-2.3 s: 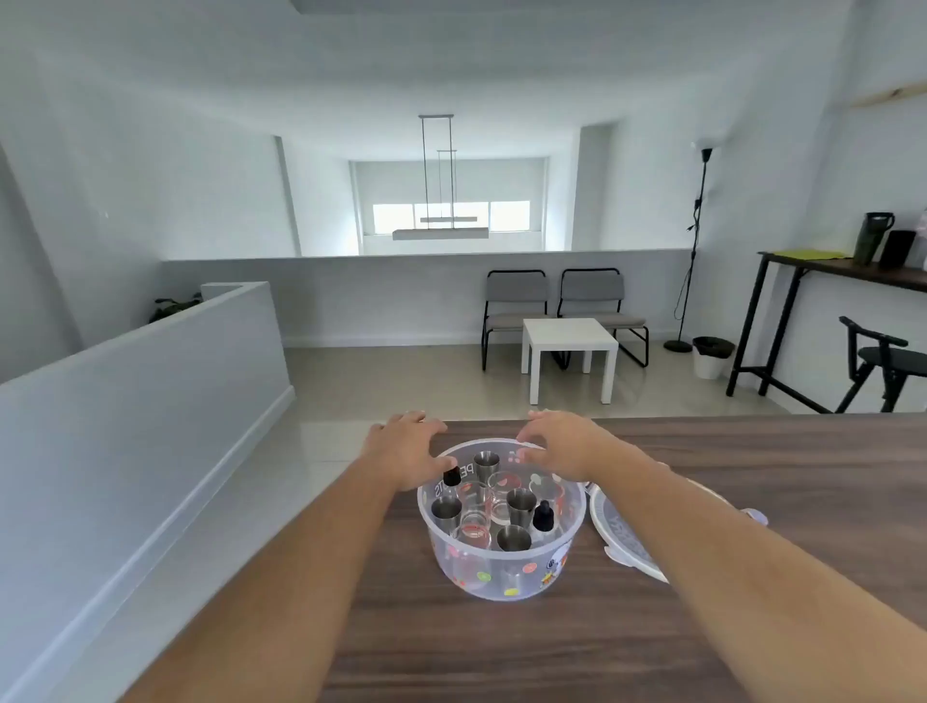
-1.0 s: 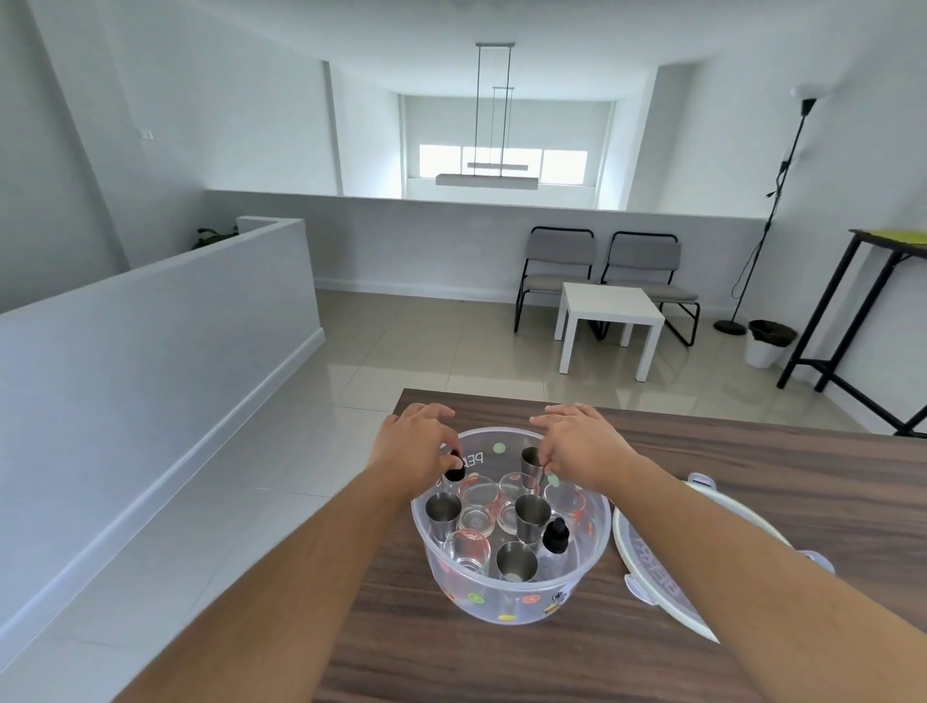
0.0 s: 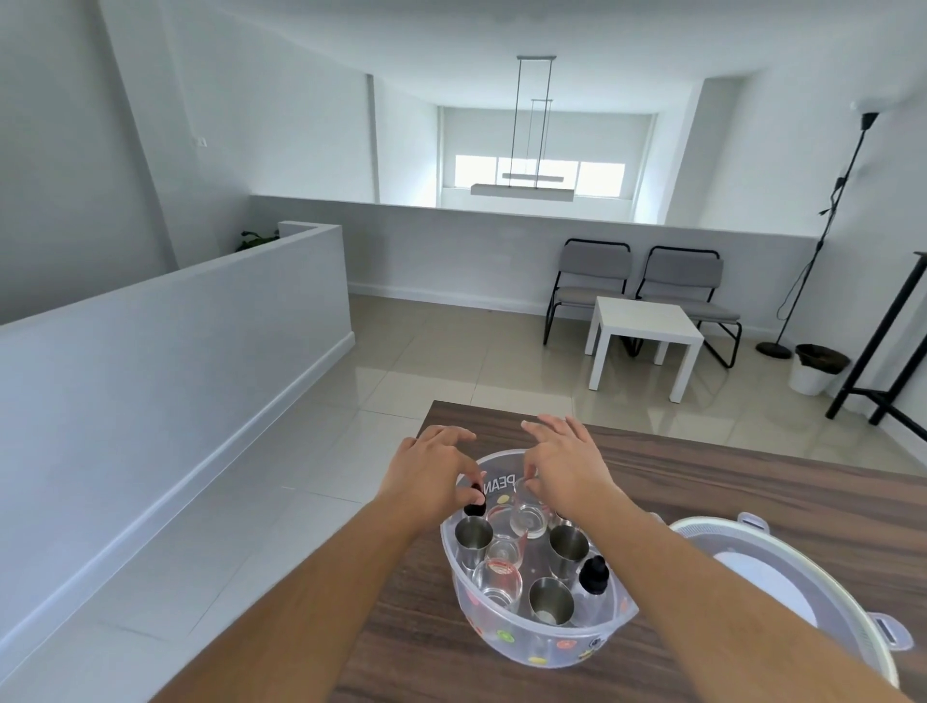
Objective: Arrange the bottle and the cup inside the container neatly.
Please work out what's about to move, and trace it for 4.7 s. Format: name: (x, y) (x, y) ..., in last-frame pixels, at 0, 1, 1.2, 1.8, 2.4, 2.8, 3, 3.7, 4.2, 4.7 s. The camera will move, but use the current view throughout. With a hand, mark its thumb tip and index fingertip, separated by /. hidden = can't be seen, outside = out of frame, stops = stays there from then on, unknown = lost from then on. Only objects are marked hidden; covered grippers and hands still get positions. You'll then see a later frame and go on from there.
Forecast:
clear dropper bottle with black cap: (475, 506) (481, 520) (499, 527) (522, 538) (512, 540) (507, 546) (509, 547) (514, 551) (531, 556) (563, 565)
steel jigger cup: (568, 551) (568, 551) (568, 551) (553, 557) (559, 563) (559, 563) (559, 564) (566, 563) (597, 530) (600, 552)
small glass measuring cup with red markings: (504, 541) (497, 515) stops
small glass measuring cup with red markings: hidden hidden hidden hidden (598, 539) (579, 545) (570, 548) (535, 558) stops
left hand: (487, 487)/(487, 477) (492, 506)/(495, 493) (509, 507)/(512, 493) (534, 515)/(534, 505) (525, 521)/(524, 505) (517, 524)/(519, 510) (517, 524)/(519, 510) (522, 532)/(525, 518) (538, 538)/(539, 523) (571, 547)/(570, 531)
right hand: (519, 477)/(518, 476) (490, 479)/(498, 477) (526, 483)/(540, 487) (548, 565)/(560, 569) (609, 530)/(609, 543) (561, 523)/(555, 534) (540, 528)/(537, 530) (575, 534)/(586, 539) (604, 494)/(622, 500) (601, 578)/(597, 569)

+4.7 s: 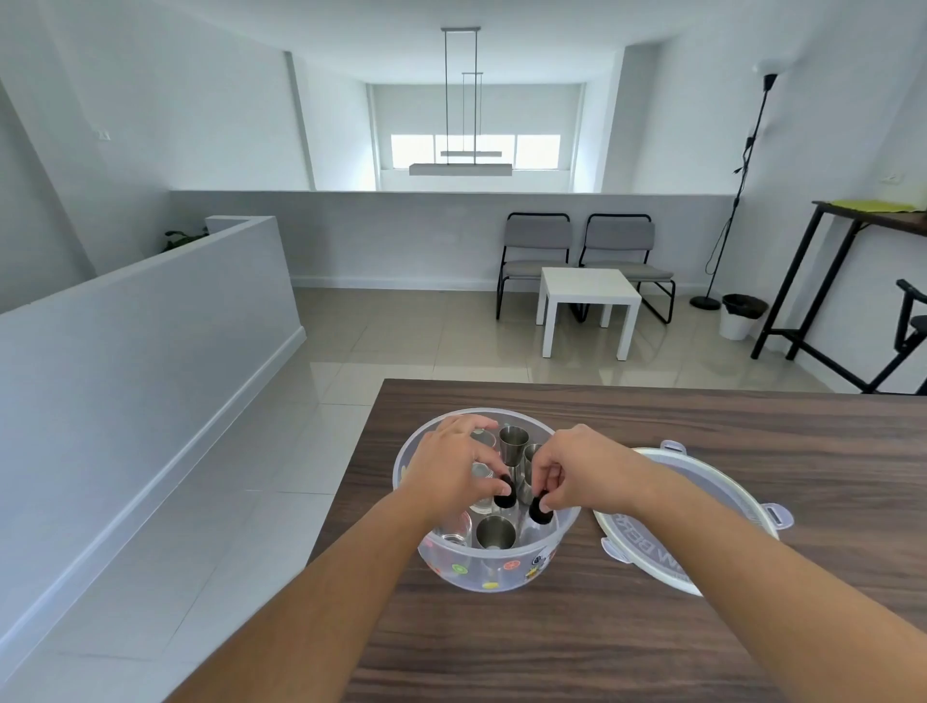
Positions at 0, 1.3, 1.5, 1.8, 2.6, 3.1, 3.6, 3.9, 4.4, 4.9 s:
clear dropper bottle with black cap: (505, 500) (517, 515) stops
steel jigger cup: hidden (429, 494) (430, 494) (428, 494) (485, 497) stops
small glass measuring cup with red markings: (453, 528) (453, 528) (453, 528) (453, 528) (447, 527) (435, 516) (428, 507) stops
left hand: (512, 484)/(511, 471) (436, 495)/(435, 483) (431, 497)/(430, 491) (429, 492)/(422, 486) (449, 509)/(429, 492) (439, 477)/(427, 455) (434, 461)/(439, 436) (447, 473)/(446, 454) (444, 471)/(442, 458) (440, 464)/(439, 449)
right hand: (539, 505)/(534, 498) (494, 470)/(488, 478) (470, 482)/(471, 486) (450, 481)/(435, 488) (493, 506)/(495, 504) (506, 452)/(486, 468) (503, 461)/(486, 469) (493, 472)/(481, 477) (493, 475)/(477, 479) (485, 448)/(476, 448)

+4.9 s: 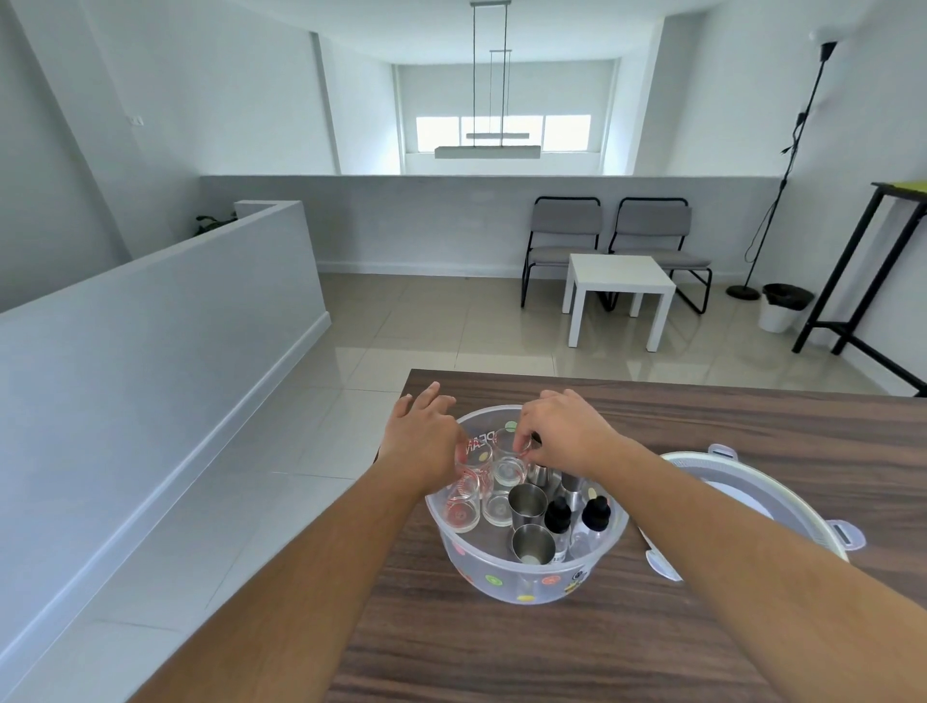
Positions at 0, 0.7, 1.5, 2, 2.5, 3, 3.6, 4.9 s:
steel jigger cup: (539, 464) (539, 464) (535, 452) (535, 450) (540, 439) stops
steel jigger cup: (527, 506) (527, 506) (527, 506) (527, 506) (531, 505) (541, 481) (532, 469) (535, 469)
steel jigger cup: (572, 488) (572, 488) (572, 488) (572, 488) (577, 473) (576, 471) (563, 464) (563, 465)
left hand: (471, 465)/(470, 447) (473, 471)/(476, 452) (494, 491)/(496, 478) (495, 490)/(499, 475) (521, 509)/(534, 500) (536, 467)/(543, 469) (532, 459)/(531, 460) (525, 455)/(526, 461)
right hand: (519, 449)/(510, 448) (517, 446)/(503, 440) (539, 447)/(536, 451) (547, 441)/(539, 430) (572, 477)/(573, 468) (573, 466)/(575, 467) (565, 451)/(566, 457) (570, 455)/(574, 460)

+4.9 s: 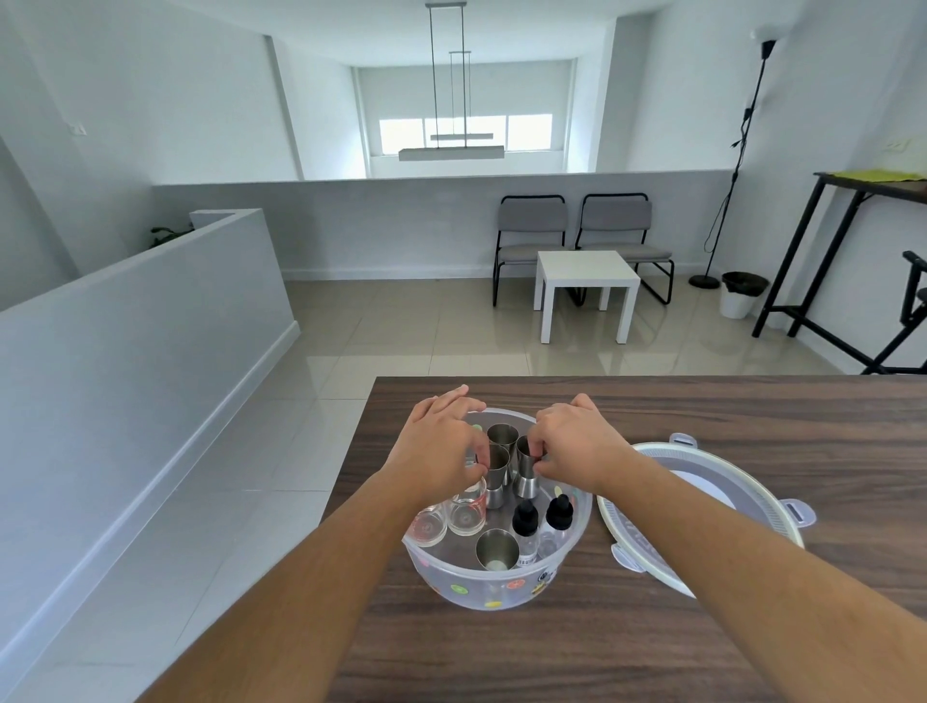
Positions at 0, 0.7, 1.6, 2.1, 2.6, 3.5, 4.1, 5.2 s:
clear dropper bottle with black cap: (524, 529) (524, 529) (524, 529) (524, 529) (526, 543) (492, 526) (491, 526) (482, 534)
steel jigger cup: (497, 551) (497, 551) (507, 516) (508, 515) (508, 506) (539, 490) (549, 489) (552, 489)
left hand: (489, 459)/(490, 465) (501, 530)/(496, 510) (513, 484)/(509, 487) (526, 539)/(540, 512) (540, 534)/(539, 518) (500, 506)/(494, 496) (499, 504)/(501, 485) (490, 475)/(485, 468)
right hand: (534, 455)/(538, 460) (523, 505)/(518, 486) (539, 502)/(530, 486) (543, 481)/(531, 484) (528, 488)/(509, 495) (550, 482)/(545, 478) (559, 498)/(547, 477) (546, 475)/(544, 472)

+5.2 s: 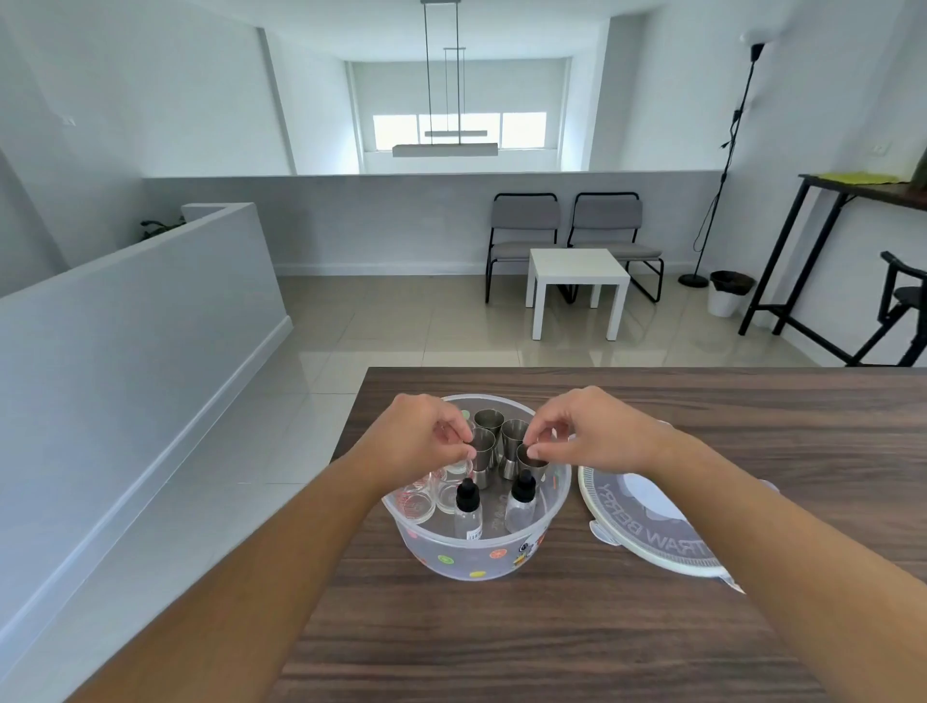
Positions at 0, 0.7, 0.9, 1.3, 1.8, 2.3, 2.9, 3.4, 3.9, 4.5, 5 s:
clear dropper bottle with black cap: (468, 512) (468, 512) (468, 512) (468, 512) (468, 510) (470, 510) (485, 483) stops
clear dropper bottle with black cap: (521, 502) (521, 502) (521, 502) (521, 502) (521, 499) (518, 497) (506, 468) stops
left hand: (475, 454)/(471, 448) (474, 451)/(483, 453) (473, 451)/(482, 452) (472, 451)/(483, 451) (475, 496)/(480, 473) (474, 489)/(482, 483) (485, 456)/(498, 452) (490, 454)/(495, 443) (492, 466)/(489, 449) (492, 462)/(490, 445) (500, 448)/(501, 418)
right hand: (527, 454)/(526, 451) (545, 452)/(547, 459) (545, 453)/(547, 461) (536, 456)/(537, 456) (522, 480)/(508, 460) (517, 465)/(505, 461) (504, 433)/(493, 433) (499, 432)/(491, 427) (528, 460)/(525, 452) (528, 456)/(526, 453) (548, 440)/(547, 432)

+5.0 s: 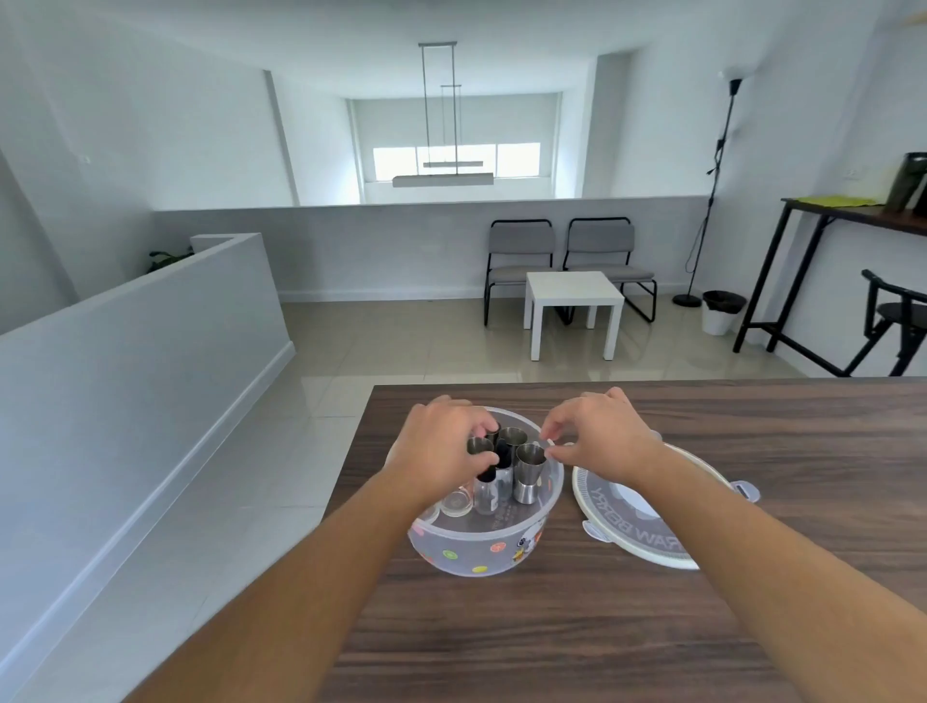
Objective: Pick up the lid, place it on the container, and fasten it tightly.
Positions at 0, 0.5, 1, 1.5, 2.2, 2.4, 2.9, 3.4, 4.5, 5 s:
round translucent lid with clips: (658, 502) (658, 502) (665, 505) (681, 440) (485, 418) (481, 442) (476, 458) (478, 454) (471, 451) (475, 460)
left hand: (499, 450)/(499, 423) (642, 560)/(634, 502) (640, 569)/(637, 538) (651, 431)/(652, 425) (398, 427)/(402, 425) (398, 447)/(399, 453) (397, 455)/(397, 460) (404, 449)/(394, 452) (491, 522)/(484, 477) (451, 540)/(450, 477)
right hand: (541, 443)/(541, 436) (677, 564)/(664, 529) (694, 584)/(697, 581) (739, 404)/(727, 380) (561, 400)/(570, 391) (549, 420)/(541, 426) (548, 440)/(535, 444) (543, 433)/(538, 427) (541, 430)/(516, 428) (558, 475)/(529, 457)

